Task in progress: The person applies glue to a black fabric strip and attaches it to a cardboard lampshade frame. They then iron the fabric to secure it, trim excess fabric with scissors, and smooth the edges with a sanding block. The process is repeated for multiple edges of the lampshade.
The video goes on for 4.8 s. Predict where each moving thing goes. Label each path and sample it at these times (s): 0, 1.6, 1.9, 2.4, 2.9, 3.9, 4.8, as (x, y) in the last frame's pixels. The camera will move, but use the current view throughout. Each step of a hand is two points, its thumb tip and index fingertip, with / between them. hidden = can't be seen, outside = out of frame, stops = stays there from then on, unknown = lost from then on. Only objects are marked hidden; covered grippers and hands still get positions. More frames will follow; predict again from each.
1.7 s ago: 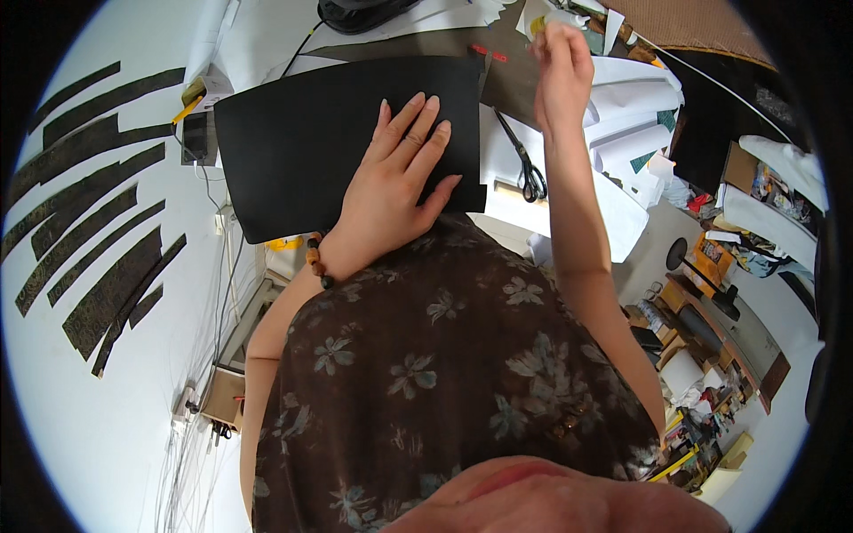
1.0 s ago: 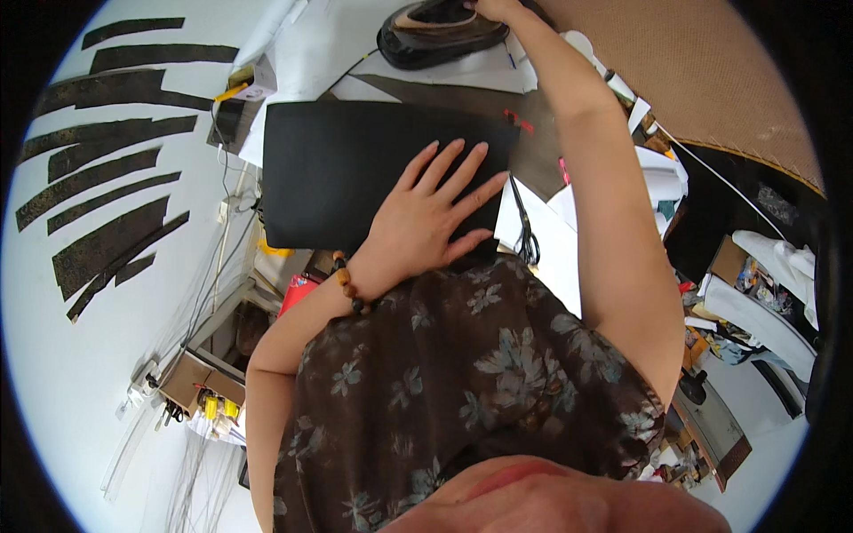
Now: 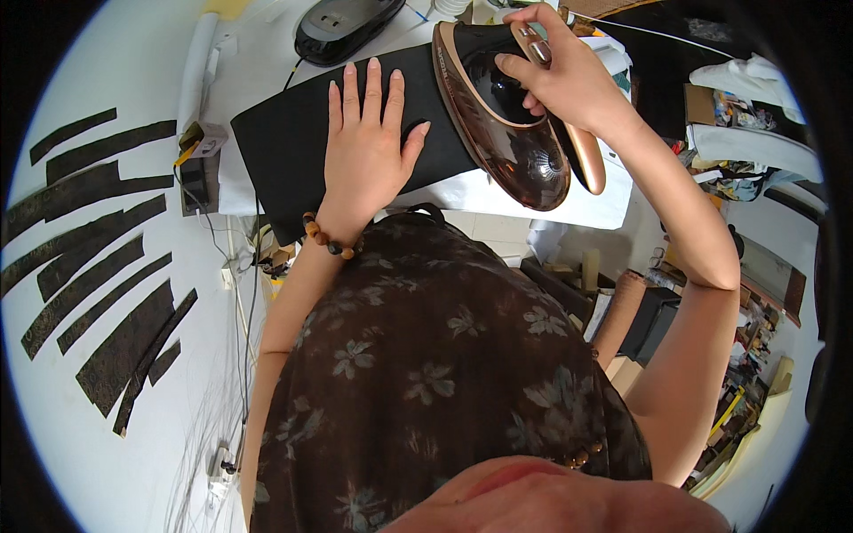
black and copper cordless iron: (507, 113) (421, 75) (422, 81) (440, 81) (487, 88) (503, 103) (507, 104)
cardboard lampshade frame covered in black fabric: (353, 140) (342, 143) (344, 141) (352, 138) (361, 135) (380, 134) (396, 122)
right hand: (508, 58)/(510, 27) (502, 67)/(493, 28) (506, 60)/(498, 21) (523, 63)/(517, 27) (544, 65)/(552, 35) (509, 98)/(509, 69) (534, 106)/(525, 73)

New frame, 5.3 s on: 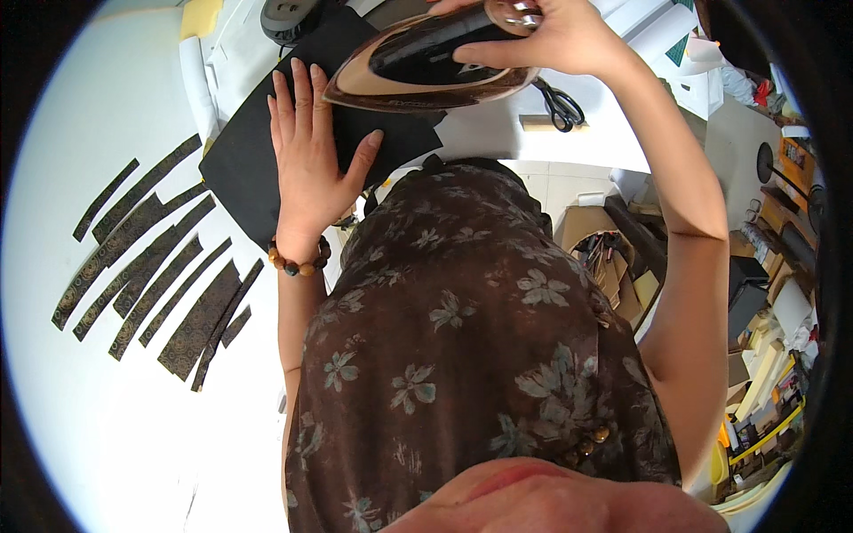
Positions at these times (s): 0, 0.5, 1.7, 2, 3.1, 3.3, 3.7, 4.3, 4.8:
black and copper cordless iron: (437, 60) (440, 67) (440, 73) (429, 34) (512, 60) (502, 59) (505, 60) (396, 42) (350, 13)
cardboard lampshade frame covered in black fabric: (320, 123) (320, 127) (310, 136) (316, 141) (330, 115) (316, 118) (318, 125) (306, 128) (300, 153)
left hand: (377, 131)/(322, 65) (380, 130)/(325, 65) (383, 130)/(330, 66) (385, 130)/(337, 66) (330, 61)/(317, 22) (374, 114)/(390, 60) (276, 25)/outside (351, 103)/(260, 63) (346, 101)/(231, 74)
right hand: (474, 55)/(454, 11) (471, 61)/(447, 16) (469, 60)/(445, 18) (450, 5)/outside (528, 51)/(538, 28) (521, 46)/(531, 24) (517, 47)/(525, 24) (377, 40)/(397, 1) (276, 29)/outside

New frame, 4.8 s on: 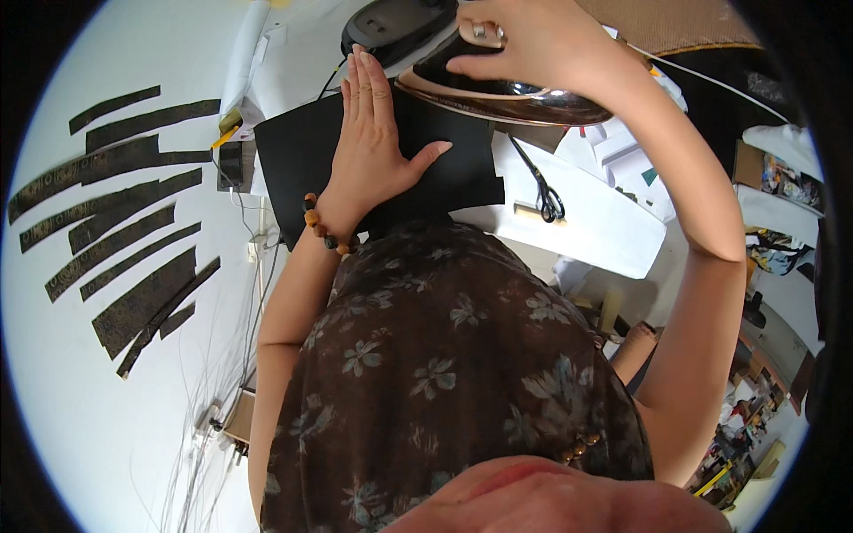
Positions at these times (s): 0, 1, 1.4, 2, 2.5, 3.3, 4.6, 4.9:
black and copper cordless iron: (493, 77) (405, 14) (397, 14) (397, 14) (397, 14) (397, 14) hidden hidden
large black scissors: (541, 184) (541, 184) (541, 184) (541, 184) (541, 184) (541, 184) (556, 222) (531, 225)
left hand: (447, 138)/(375, 56) (408, 165)/(377, 106) (309, 281)/(335, 268) (394, 238)/(400, 231) (357, 263)/(360, 256) (346, 210)/(308, 210) (326, 197)/(318, 191) (280, 183)/(274, 171)
right hand: (468, 58)/(510, 38) outside (558, 188)/(558, 187) (489, 236)/(489, 232) (464, 279)/(467, 275) (524, 162)/(524, 155) (524, 235)/(534, 226) (497, 238)/(507, 224)

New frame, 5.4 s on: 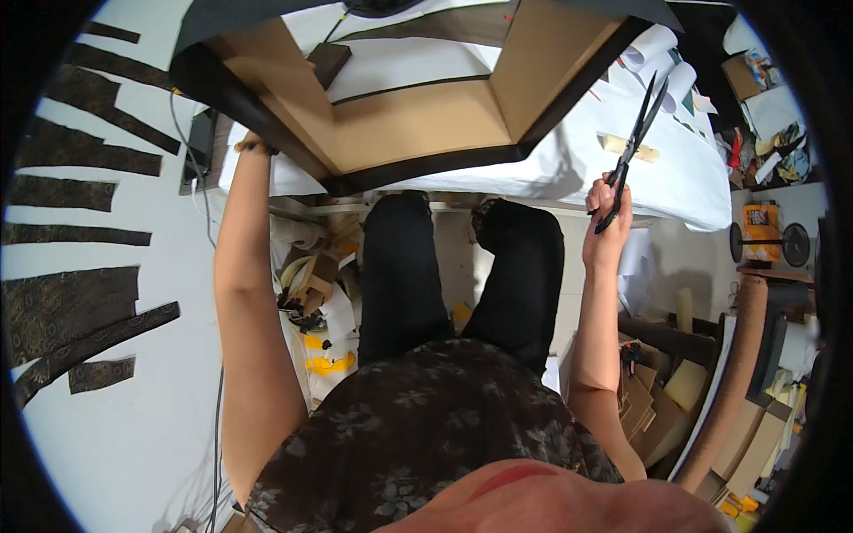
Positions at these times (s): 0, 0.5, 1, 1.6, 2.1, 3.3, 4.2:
cardboard lampshade frame covered in black fabric: (407, 64) (402, 71) (450, 84) (410, 124) (443, 153) (475, 168) (481, 171)
large black scissors: (628, 155) (583, 109) (634, 162) (578, 277) (566, 266) (566, 261) (565, 257)
left hand: (292, 82)/(293, 59) (270, 170)/(306, 147) (309, 180)/(333, 157) (543, 190)/(545, 192) (544, 185)/(549, 190) (553, 187)/(557, 190) (555, 188)/(558, 190)
right hand: (605, 186)/(603, 176) (560, 132)/(558, 125) (609, 180)/(604, 178) (567, 318)/(573, 303) (556, 309)/(563, 294) (564, 307)/(570, 291) (563, 307)/(569, 293)

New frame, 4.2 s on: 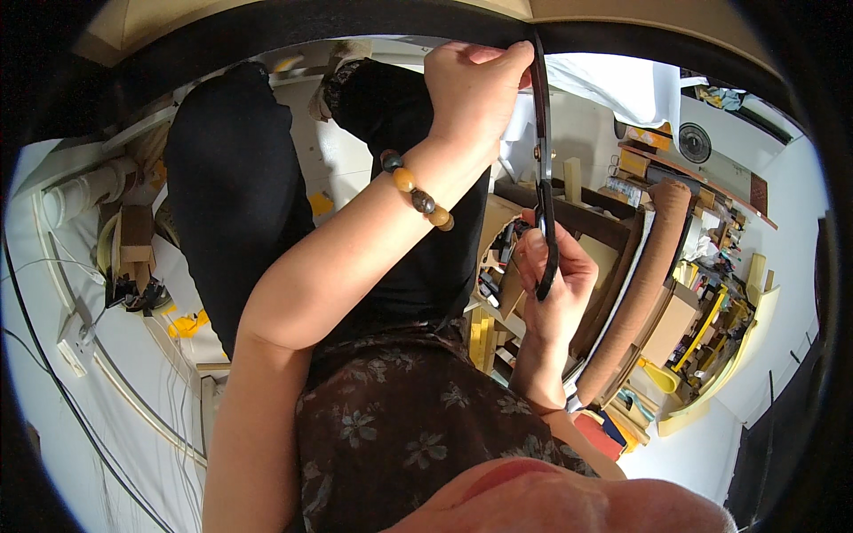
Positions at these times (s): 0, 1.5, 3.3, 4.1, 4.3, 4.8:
cardboard lampshade frame covered in black fabric: (360, 16) (363, 16) (362, 15) outside stops
large black scissors: (544, 167) (544, 169) (542, 169) (530, 175) (513, 190) (313, 241)
left hand: (527, 50)/(531, 54) (527, 52)/(530, 55) (528, 55)/(527, 52) (520, 63)/(509, 62) (461, 83)/(451, 59) (108, 137)/(78, 72)
right hand: (529, 238)/(530, 212) (527, 239)/(530, 215) (526, 237)/(528, 215) (516, 245)/(519, 219) (496, 272)/(501, 241) (369, 311)/(335, 288)

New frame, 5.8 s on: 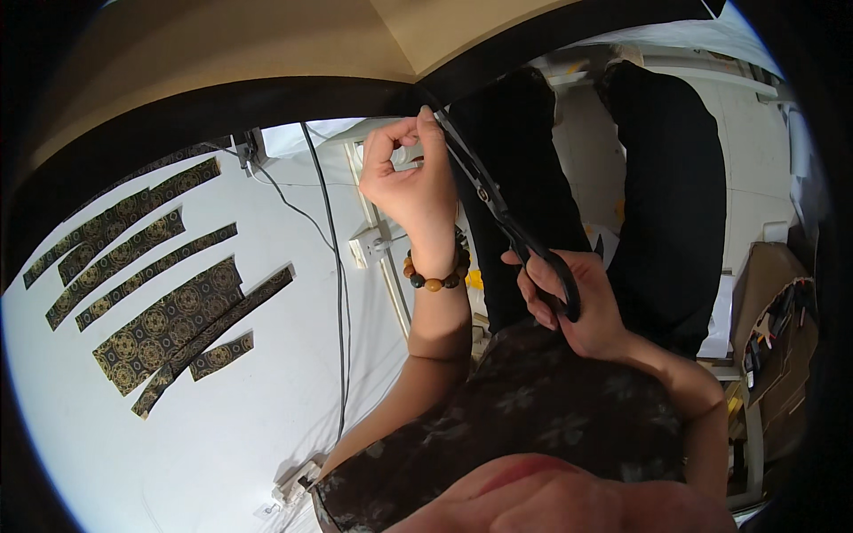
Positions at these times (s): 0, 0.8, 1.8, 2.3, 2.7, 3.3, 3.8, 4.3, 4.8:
cardboard lampshade frame covered in black fabric: (407, 47) (410, 41) (410, 44) (410, 45) (412, 44) (411, 44) (400, 47) outside outside
large black scissors: (504, 213) (497, 216) (497, 209) (497, 210) (497, 208) (494, 207) (555, 232) hidden hidden
left hand: (424, 114)/(423, 124) (421, 110)/(421, 119) (419, 111)/(416, 116) (421, 111)/(419, 116) (421, 112)/(420, 115) (421, 112)/(420, 116) (419, 144)/(400, 130) (384, 67)/(263, 92) (362, 43)/(272, 55)
right hand: (532, 258)/(510, 273) (523, 261)/(496, 280) (521, 265)/(499, 273) (519, 267)/(497, 274) (517, 270)/(496, 277) (513, 277)/(499, 288) (583, 304)/(569, 291) (783, 251)/(803, 227) unknown

